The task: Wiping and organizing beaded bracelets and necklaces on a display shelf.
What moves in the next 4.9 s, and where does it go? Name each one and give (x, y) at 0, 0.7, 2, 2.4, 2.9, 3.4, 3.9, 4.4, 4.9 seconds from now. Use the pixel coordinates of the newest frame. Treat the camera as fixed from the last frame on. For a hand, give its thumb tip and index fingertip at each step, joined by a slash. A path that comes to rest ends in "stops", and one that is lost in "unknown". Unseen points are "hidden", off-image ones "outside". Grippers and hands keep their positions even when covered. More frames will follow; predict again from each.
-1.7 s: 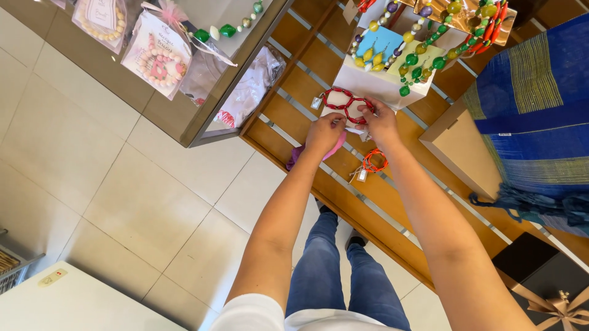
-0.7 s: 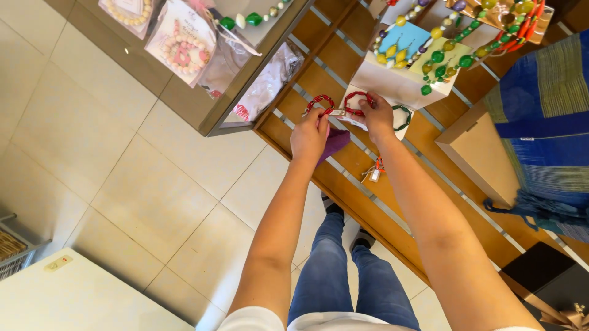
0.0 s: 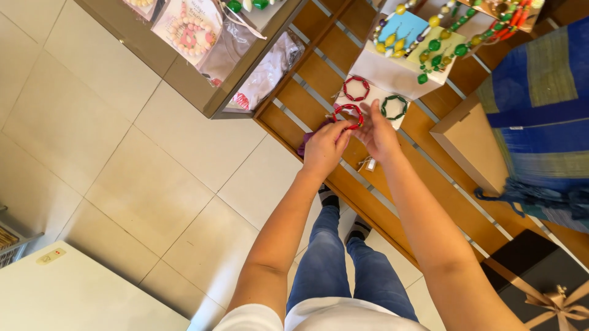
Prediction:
red beaded bracelet: (348, 117) (398, 188) (406, 222) (405, 227) (393, 236) (390, 248) (383, 232) (381, 228) (378, 225)
pink cloth: hidden (349, 211) (398, 258) (400, 256) (378, 232) (359, 257) (372, 255) (387, 253) (366, 224)
left hand: (351, 131)/(350, 123) (364, 212)/(353, 179) (384, 269)/(399, 257) (378, 269)/(398, 262) (362, 240)/(379, 228) (377, 276)/(378, 254) (383, 261)/(381, 250) (374, 267)/(389, 256) (350, 233)/(366, 219)
right hand: (373, 103)/(362, 103) (393, 192)/(395, 171) (411, 235)/(396, 221) (416, 237)/(397, 227) (400, 238)/(394, 227) (394, 251)/(385, 242) (399, 228)/(385, 228) (400, 225)/(393, 221) (392, 226)/(385, 224)

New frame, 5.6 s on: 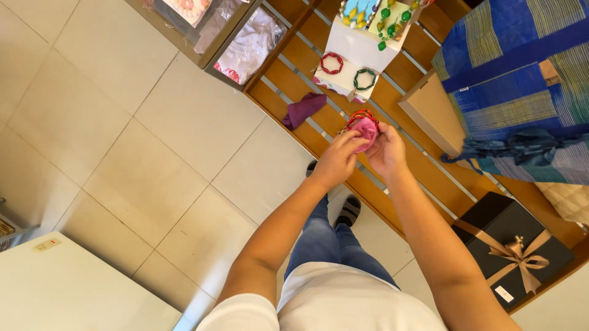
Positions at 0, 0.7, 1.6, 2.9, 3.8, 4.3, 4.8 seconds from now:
red beaded bracelet: (363, 120) (354, 18) outside (311, 63) stops
orange beaded bracelet: (347, 105) (347, 105) (347, 105) (347, 105) (356, 113) (359, 125) (358, 130)
pink cloth: (364, 132) (324, 86) hidden hidden (338, 148) (337, 138) (362, 133)
left hand: (353, 154)/(366, 142) (326, 74)/(326, 77) (336, 52)/(332, 57) (330, 75)/(330, 64) (340, 139)/(343, 136) (338, 142)/(339, 122) (351, 155)/(362, 133)
right hand: (383, 125)/(370, 124) (369, 71)/(362, 77) (346, 57)/(349, 56) (353, 61)/(355, 59) (361, 117)/(368, 118) (363, 126)/(365, 126) (374, 138)/(370, 140)

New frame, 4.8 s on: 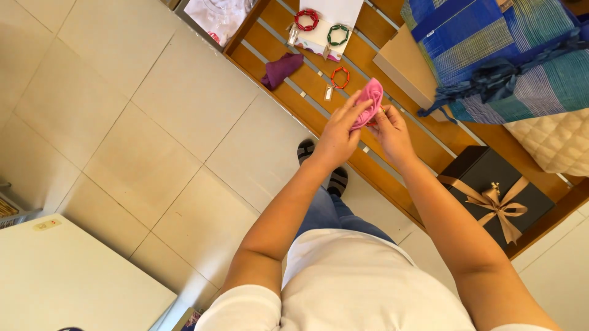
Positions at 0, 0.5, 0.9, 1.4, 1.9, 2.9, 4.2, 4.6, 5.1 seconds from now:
orange beaded bracelet: (363, 100) (363, 106) (369, 119) (388, 116) (373, 121) (357, 86) (342, 2) (334, 9) (344, 9)
pink cloth: (368, 102) (375, 114) (346, 102) (370, 121) (354, 102) (315, 107) (329, 26) (322, 32) (333, 30)
left hand: (357, 128)/(369, 102) (360, 142)/(378, 122) (334, 121)/(344, 100) (355, 141)/(366, 124) (340, 121)/(353, 100) (312, 88)/(316, 91) (333, 7)/(329, 11) (326, 12)/(324, 16) (337, 11)/(330, 14)
right hand: (380, 109)/(375, 112) (390, 105)/(376, 104) (375, 119)/(374, 115) (390, 106)/(390, 93) (377, 118)/(378, 88) (370, 81)/(365, 77) (363, 27)/(364, 23) stops

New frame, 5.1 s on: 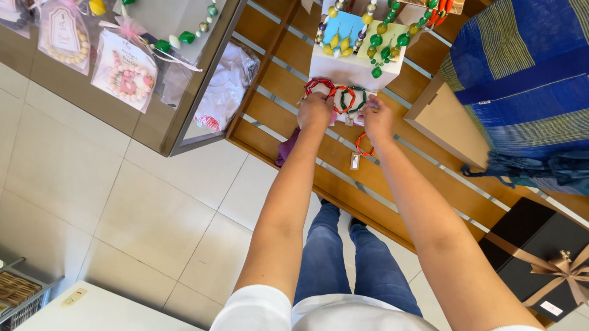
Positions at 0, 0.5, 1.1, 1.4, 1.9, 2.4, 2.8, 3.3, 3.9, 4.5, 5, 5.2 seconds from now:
orange beaded bracelet: (341, 99) (324, 92) stops
orange beaded bracelet: (364, 144) (364, 144) (366, 140) (362, 157) (370, 223) (375, 231) (384, 233) (381, 229) (379, 204) (375, 217) (370, 242) (364, 233)
pink cloth: (332, 118) (323, 132) (336, 189) (331, 204) (368, 264) (365, 269) (368, 275) (362, 257) (384, 279) (357, 276) (344, 286) (332, 273)
left hand: (333, 98)/(326, 99) (319, 110)/(316, 111) (332, 185)/(333, 175) (328, 204)/(328, 189) (351, 279)/(367, 268) (343, 280)/(363, 271) (347, 285)/(368, 276) (349, 271)/(360, 254) (367, 292)/(385, 288) (370, 277)/(367, 258) (360, 295)/(363, 279) (349, 283)/(349, 264)
right hand: (365, 105)/(368, 96) (370, 125)/(370, 119) (359, 158)/(363, 156) (370, 173)/(370, 163) (377, 235)/(366, 230) (387, 247)/(376, 251) (386, 261)/(381, 253) (389, 253)/(382, 251) (403, 236)/(386, 233) (390, 245)/(376, 242) (380, 276)/(376, 249) (370, 264)/(360, 248)

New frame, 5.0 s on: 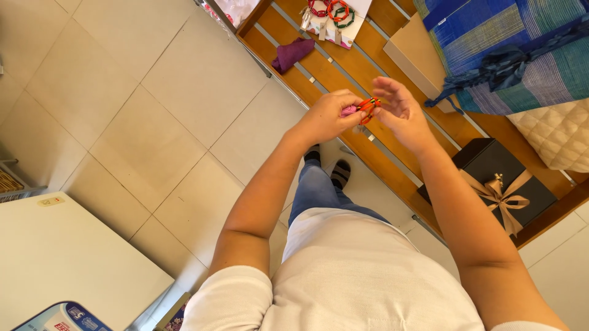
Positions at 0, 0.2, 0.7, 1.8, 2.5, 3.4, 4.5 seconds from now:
orange beaded bracelet: (368, 110) (362, 108) (372, 82) (369, 56) (361, 25) (356, 7) (352, 5)
pink cloth: (349, 111) (340, 103) (356, 97) hidden hidden hidden (329, 29)
left hand: (362, 115)/(366, 107) (354, 107)/(355, 98) (357, 113)/(360, 92) (355, 73)/(359, 57) (354, 29)/(355, 27) outside (344, 8)/outside
right hand: (380, 105)/(382, 80) (370, 107)/(365, 96) (373, 88)/(371, 83) (374, 53)/(373, 56) (361, 35)/(367, 6) outside/(361, 1) (356, 11)/(367, 9)

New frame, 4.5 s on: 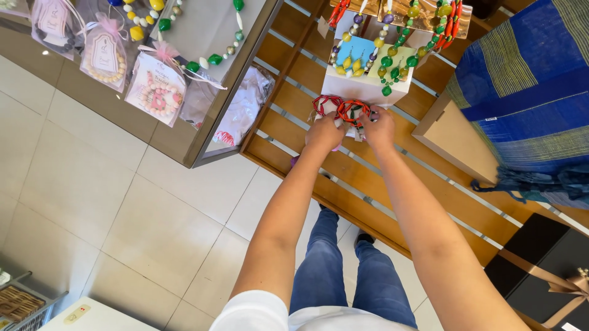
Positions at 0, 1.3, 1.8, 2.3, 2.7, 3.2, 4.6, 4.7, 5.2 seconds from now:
orange beaded bracelet: (354, 112) (351, 109) (347, 112) (347, 114) (351, 115) (348, 112) (351, 129) stops
pink cloth: (336, 147) (334, 148) (335, 147) (337, 148) (335, 149) (333, 152) (340, 164) (339, 164) (334, 162)
left hand: (347, 126)/(335, 112) (339, 131)/(338, 114) (340, 129)/(334, 115) (341, 131)/(337, 116) (340, 133)/(337, 118) (338, 135)/(335, 120) (349, 149)/(337, 123) (348, 150)/(335, 123) (347, 150)/(339, 128)
right hand: (361, 113)/(373, 106) (357, 109)/(360, 108) (356, 113)/(360, 106) (356, 112)/(360, 112) (360, 117)/(364, 117) (357, 116)/(362, 115) (373, 145)/(373, 138) stops

